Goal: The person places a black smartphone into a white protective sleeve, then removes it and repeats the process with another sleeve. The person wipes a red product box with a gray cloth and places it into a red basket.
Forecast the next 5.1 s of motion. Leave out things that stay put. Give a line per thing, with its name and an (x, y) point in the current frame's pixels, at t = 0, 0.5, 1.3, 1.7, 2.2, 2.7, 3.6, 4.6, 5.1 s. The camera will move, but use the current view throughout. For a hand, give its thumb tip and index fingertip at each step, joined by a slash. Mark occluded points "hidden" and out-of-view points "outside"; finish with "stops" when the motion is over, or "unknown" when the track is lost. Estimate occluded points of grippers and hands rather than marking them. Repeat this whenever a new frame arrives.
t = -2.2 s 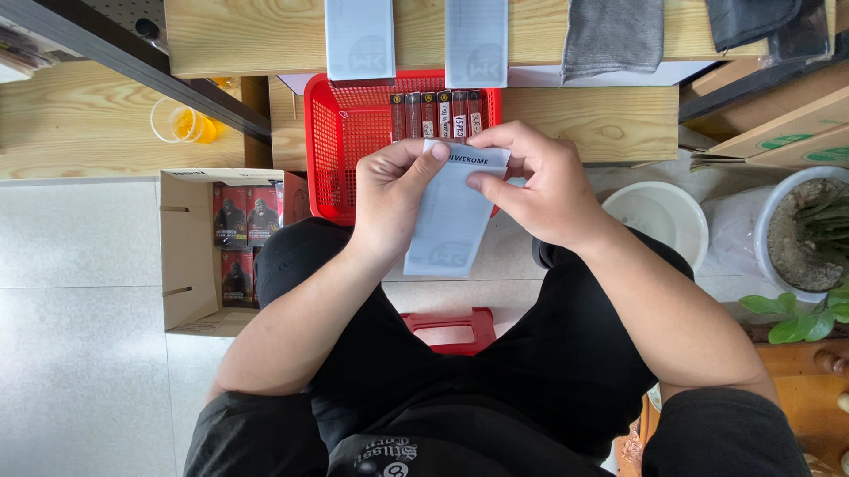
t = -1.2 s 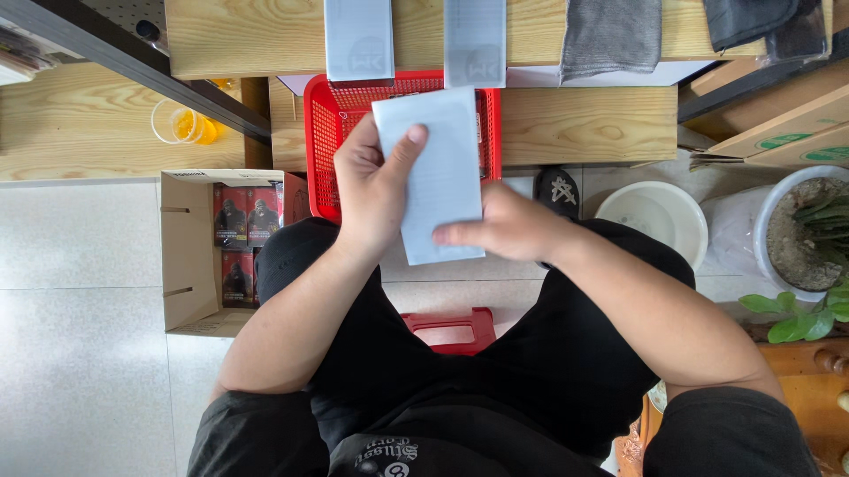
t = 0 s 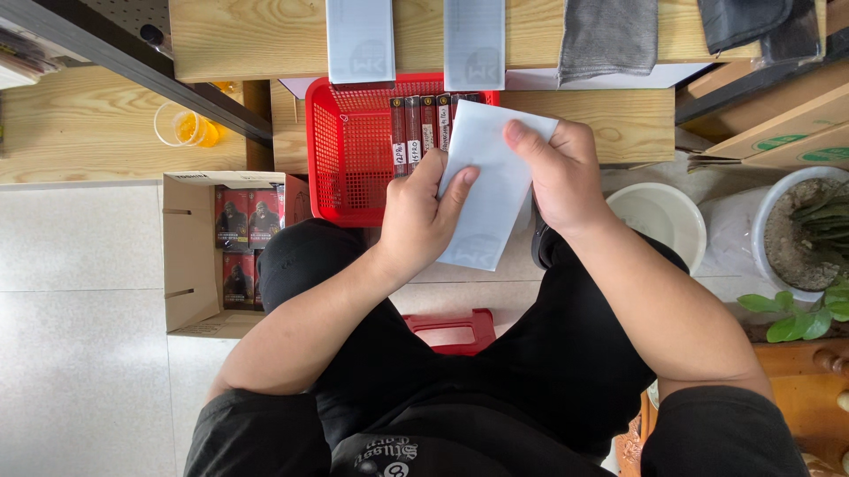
white paper sleeve: (487, 186) (469, 176) (387, 102) (417, 60) (357, 12) stops
white paper sleeve: (474, 37) (474, 37) (474, 37) (474, 37) (474, 37) (473, 24) (449, 71) (445, 132) (505, 195)
black phone-shaped screen protector with wing logo: hidden hidden hidden hidden hidden hidden hidden (442, 43) (515, 108)
left hand: (466, 173)/(450, 186) (453, 153)/(437, 175) (310, 19)/(343, 33) (396, 79)/(380, 39) (346, 35)/(340, 9) (369, 28)/(345, 4) (386, 27)/(405, 5) (414, 108)/(496, 121) (496, 187)/(545, 165)
right hand: (499, 123)/(496, 149) (495, 99)/(484, 114) (417, 153)/(415, 175) (440, 124)/(444, 152) (496, 66)/(514, 80) (485, 70)/(487, 78) (475, 147)/(480, 162) (447, 189)/(445, 188) (558, 111)/(496, 78)

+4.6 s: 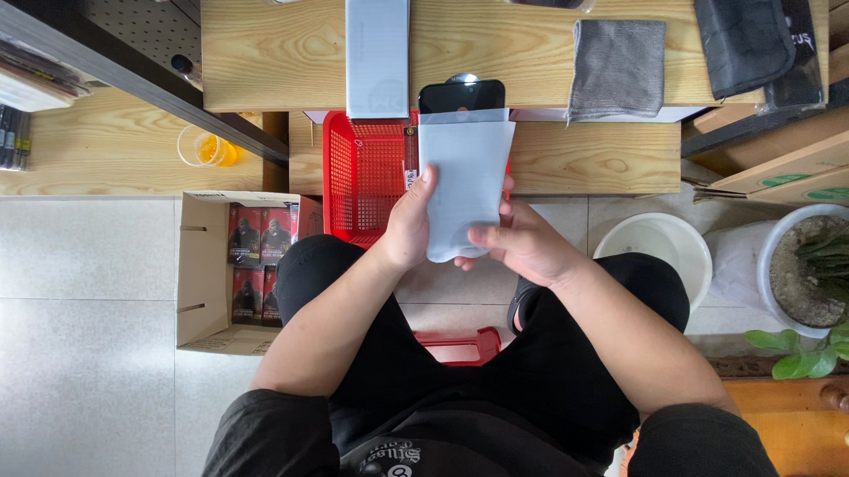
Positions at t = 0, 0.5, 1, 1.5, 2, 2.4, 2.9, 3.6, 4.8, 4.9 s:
white paper sleeve: (464, 187) (519, 249) (528, 269) (527, 276) (492, 308) (462, 236) (439, 216) (386, 150) (413, 166) (402, 154)
black phone-shaped screen protector with wing logo: (462, 99) (528, 158) (549, 173) (618, 134) (498, 224) (494, 234) (474, 216) (429, 177) (451, 195) (442, 188)
left hand: (435, 160)/(510, 169) (509, 236)/(556, 212) (511, 255)/(562, 230) (510, 257)/(567, 250) (472, 196)/(540, 216) (446, 184)/(492, 195) (442, 179)/(506, 186) (389, 149)/(457, 143) (413, 164)/(473, 161) (405, 158)/(464, 157)
right hand: (462, 231)/(459, 229) (570, 166)/(511, 129) (600, 145)/(532, 123) (734, 73)/(665, 51) (552, 130)/(493, 138) (547, 136)/(484, 141) (520, 193)/(499, 135) (447, 318)/(405, 269) (454, 281)/(419, 225) (447, 301)/(409, 247)

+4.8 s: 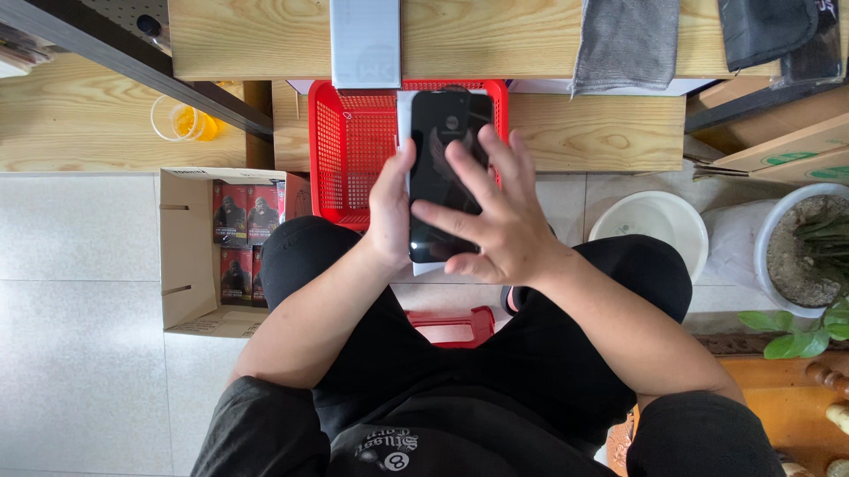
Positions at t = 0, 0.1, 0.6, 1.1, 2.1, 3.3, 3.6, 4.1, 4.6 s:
white paper sleeve: (406, 146) (394, 132) (412, 138) (460, 158) (459, 159) (421, 189) (429, 196) (384, 124) (352, 109)
black phone-shaped screen protector with wing logo: (448, 176) (438, 169) (452, 178) (483, 213) (474, 210) (465, 187) (471, 193) (437, 168) (411, 154)
left hand: (406, 142)/(472, 139) (398, 135)/(462, 134) (414, 144)/(480, 142) (458, 168)/(521, 191) (455, 161)/(513, 192) (424, 134)/(498, 148) (432, 141)/(493, 150) (392, 119)/(437, 117) (356, 104)/(445, 95)
right hand: (450, 270)/(413, 209) (444, 292)/(403, 233) (456, 276)/(413, 219) (533, 194)/(511, 113) (492, 230)/(466, 155) (540, 125)/(555, 159) (529, 160)/(522, 91) (493, 203)/(476, 127) (484, 222)/(453, 153)

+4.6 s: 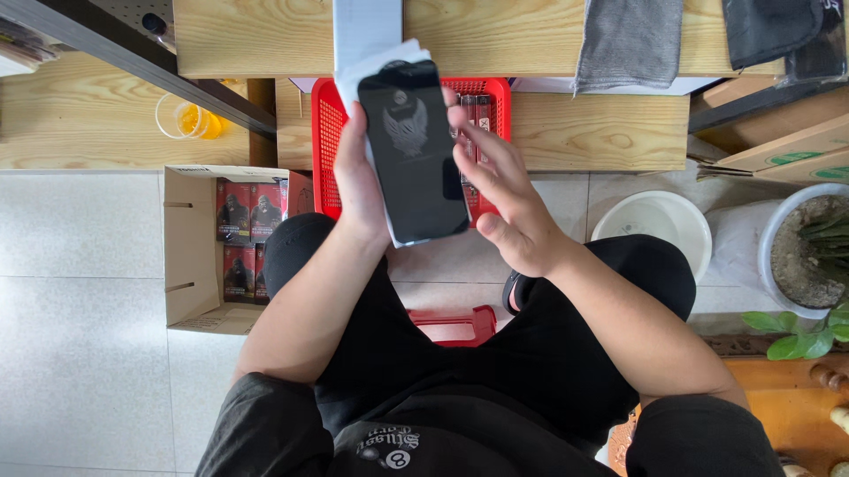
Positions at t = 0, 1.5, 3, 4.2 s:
white paper sleeve: (354, 106) (382, 218) (454, 194) (445, 164)
black phone-shaped screen protector with wing logo: (413, 151) (376, 135) (481, 204) (554, 173)
left hand: (358, 101)/(446, 93) (300, 91)/(394, 76) (502, 228)/(495, 117) (444, 131)/(452, 142)
right hand: (485, 219)/(454, 151) (473, 256)/(448, 191) (513, 229)/(487, 158) (625, 144)/(522, 133)

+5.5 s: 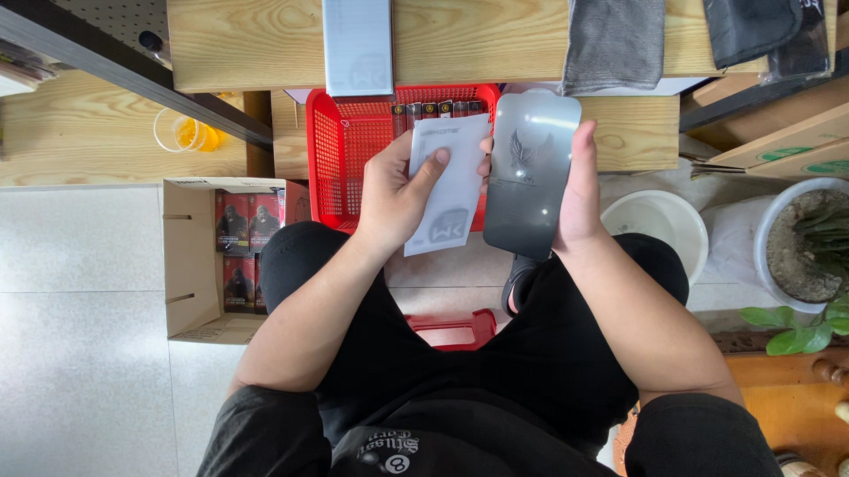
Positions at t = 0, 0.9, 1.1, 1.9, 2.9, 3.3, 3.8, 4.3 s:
white paper sleeve: (444, 186) (467, 182) (468, 189) (456, 177) (462, 183) (462, 180) (467, 178) (472, 181)
black phone-shaped screen protector with wing logo: (531, 174) (538, 173) (534, 175) (564, 137) (552, 134) (560, 132) stops
left hand: (450, 139)/(446, 160) (465, 178)/(466, 176) (461, 182)/(475, 161) (463, 172)/(467, 170) (478, 181)/(484, 168) (473, 177)/(481, 164) (473, 179)/(480, 163) (478, 181)/(483, 163)
right hand: (595, 120)/(493, 132) (590, 142)/(531, 99) (587, 136)/(524, 99) (653, 107)/(621, 72) (600, 108)/(609, 89) (616, 101)/(624, 86) stops

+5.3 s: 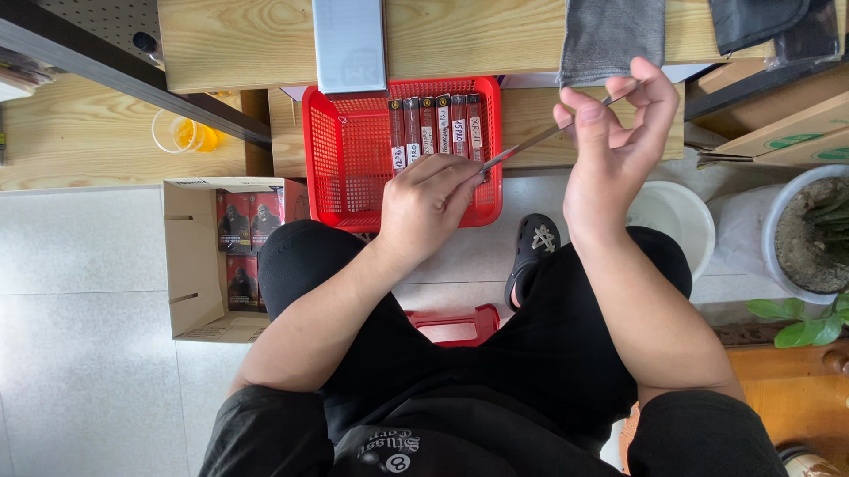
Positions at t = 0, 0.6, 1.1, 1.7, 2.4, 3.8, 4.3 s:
white paper sleeve: (467, 178) (448, 201) (465, 197) (440, 174) (456, 160) (412, 148) (430, 87)
black phone-shaped screen protector with wing logo: (547, 133) (468, 131) hidden hidden hidden hidden hidden
left hand: (478, 175)/(479, 167) (436, 141)/(445, 141) (480, 168)/(474, 155) (433, 129)/(427, 131) (443, 142)/(429, 161) (364, 69)/(349, 123) (432, 88)/(418, 62)
right hand: (591, 102)/(633, 69) (466, 167)/(476, 109) (484, 157)/(483, 123) (442, 215)/(437, 197) (436, 209)/(430, 209) (432, 200)/(426, 213) (459, 156)/(449, 185)

